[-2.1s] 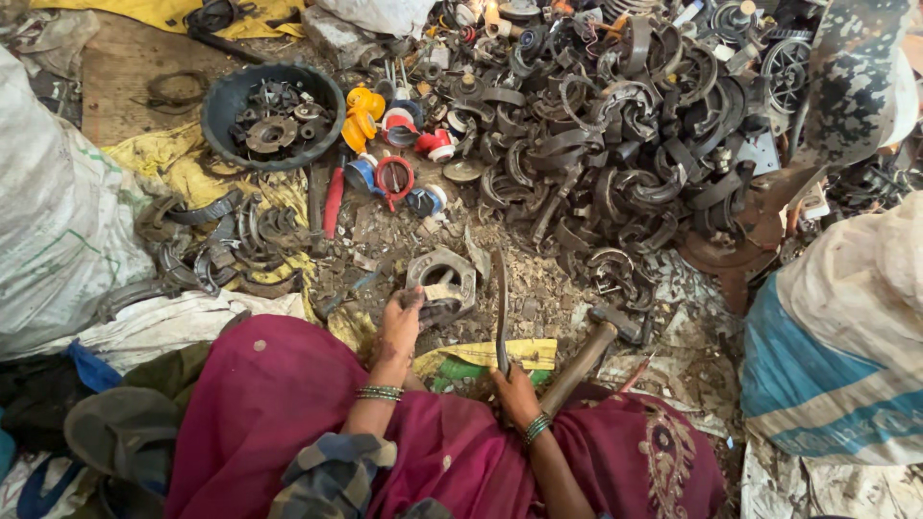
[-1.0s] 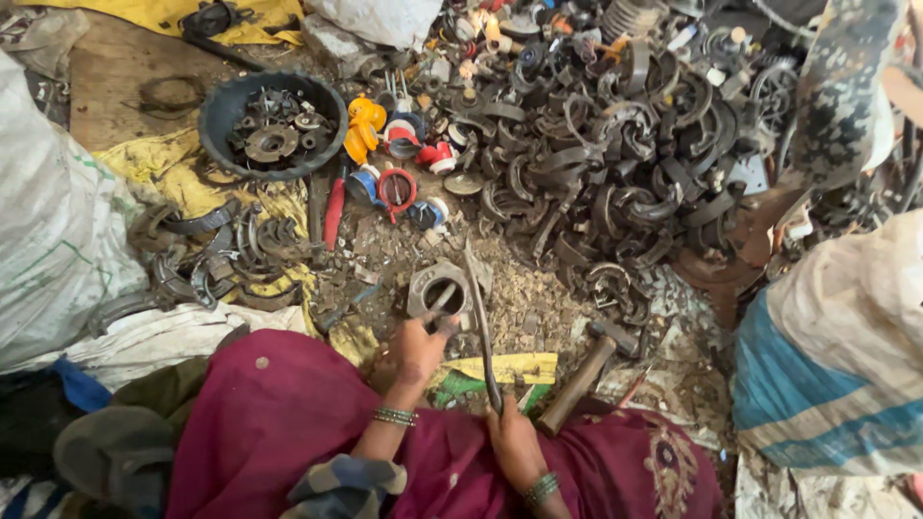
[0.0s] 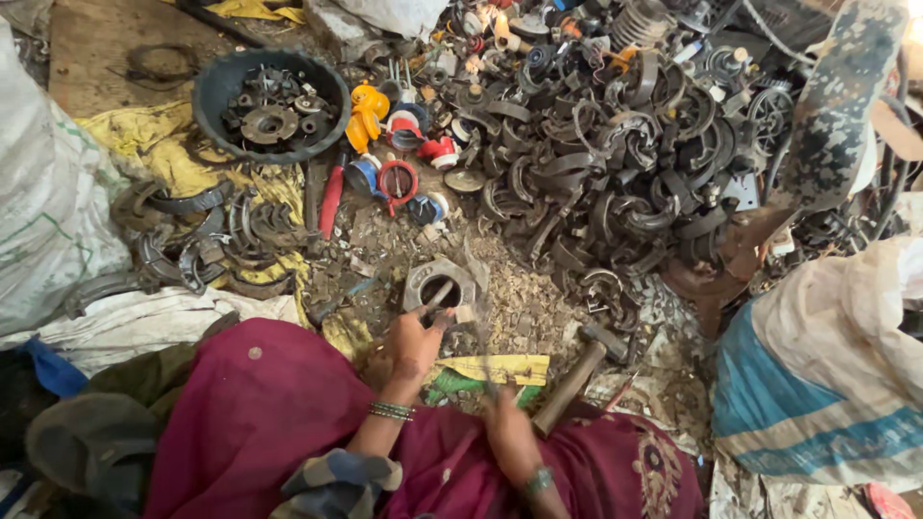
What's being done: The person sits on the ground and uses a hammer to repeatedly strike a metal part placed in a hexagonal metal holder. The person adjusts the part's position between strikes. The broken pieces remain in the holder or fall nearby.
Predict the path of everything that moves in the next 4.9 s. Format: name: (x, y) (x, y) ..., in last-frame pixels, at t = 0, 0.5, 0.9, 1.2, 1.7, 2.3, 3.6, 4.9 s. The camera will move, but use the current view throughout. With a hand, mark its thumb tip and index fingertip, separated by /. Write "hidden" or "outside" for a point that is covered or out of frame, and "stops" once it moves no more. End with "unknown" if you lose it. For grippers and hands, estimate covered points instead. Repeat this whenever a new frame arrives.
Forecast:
long machete-like chopping blade: (483, 320) (623, 343) (708, 356) (485, 324) (479, 327) (495, 326) (577, 287) (734, 394)
right hand: (496, 396)/(504, 393) (520, 398)/(519, 402) (551, 400)/(547, 391) (489, 400)/(501, 397) (495, 399)/(501, 401) (499, 398)/(504, 400) (548, 394)/(542, 399) (564, 403)/(562, 394)

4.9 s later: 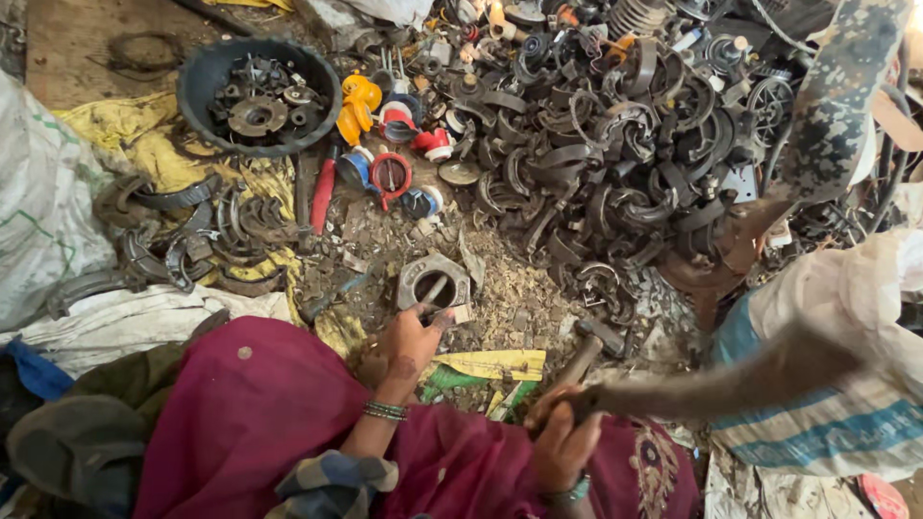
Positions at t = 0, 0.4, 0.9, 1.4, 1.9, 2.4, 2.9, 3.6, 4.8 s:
long machete-like chopping blade: (721, 389) (552, 290) (520, 293) (506, 338) (475, 330) (494, 325) (569, 320) (464, 324) (492, 282)
left hand: (450, 313)/(433, 314) (449, 311)/(434, 311) (446, 309)/(433, 313) (435, 306)/(422, 308) (427, 309)/(419, 311) (438, 311)/(422, 310) (430, 312)/(421, 315) (425, 308)/(417, 308) (438, 315)/(423, 306)
right hand: (555, 399)/(553, 390) (517, 391)/(516, 396) (504, 387)/(509, 391) (494, 395)/(496, 402) (483, 398)/(486, 396) (487, 400)/(493, 391) (506, 391)/(510, 389) (472, 401)/(483, 396) (485, 369)/(497, 371)

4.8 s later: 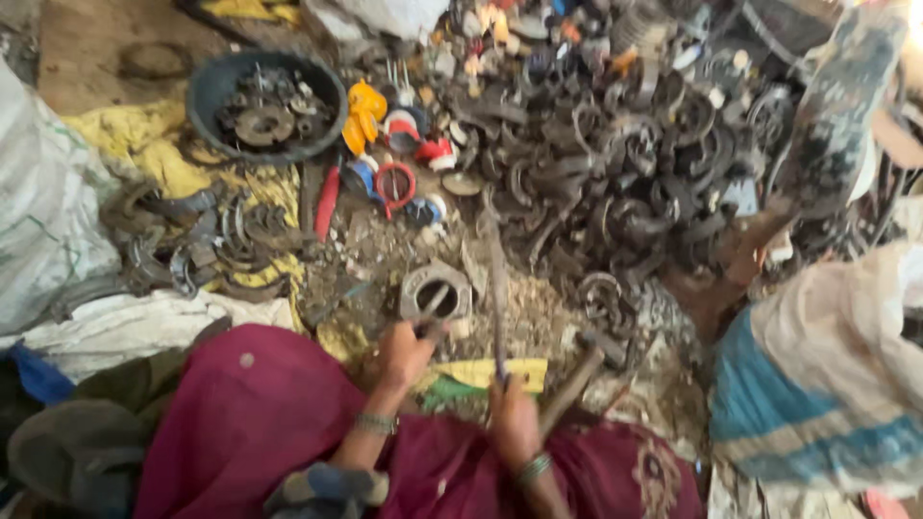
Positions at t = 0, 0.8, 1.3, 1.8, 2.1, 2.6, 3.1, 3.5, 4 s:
long machete-like chopping blade: (498, 296) (712, 369) (673, 308) (579, 288) (519, 319) (675, 384) (709, 376) (532, 293) (471, 324)
left hand: (444, 328)/(429, 318) (445, 326)/(425, 323) (443, 325)/(432, 325) (430, 327)/(424, 324) (431, 326)/(425, 326) (432, 324)/(425, 324) (431, 322)/(420, 322) (420, 323)/(418, 326) (424, 328)/(419, 327)
right hand: (490, 381)/(501, 384) (536, 395)/(535, 394) (555, 392)/(553, 386) (544, 405)/(549, 396) (495, 407)/(505, 402) (529, 402)/(536, 396) (538, 398)/(542, 389) (516, 393)/(520, 396) (474, 405)/(485, 400)

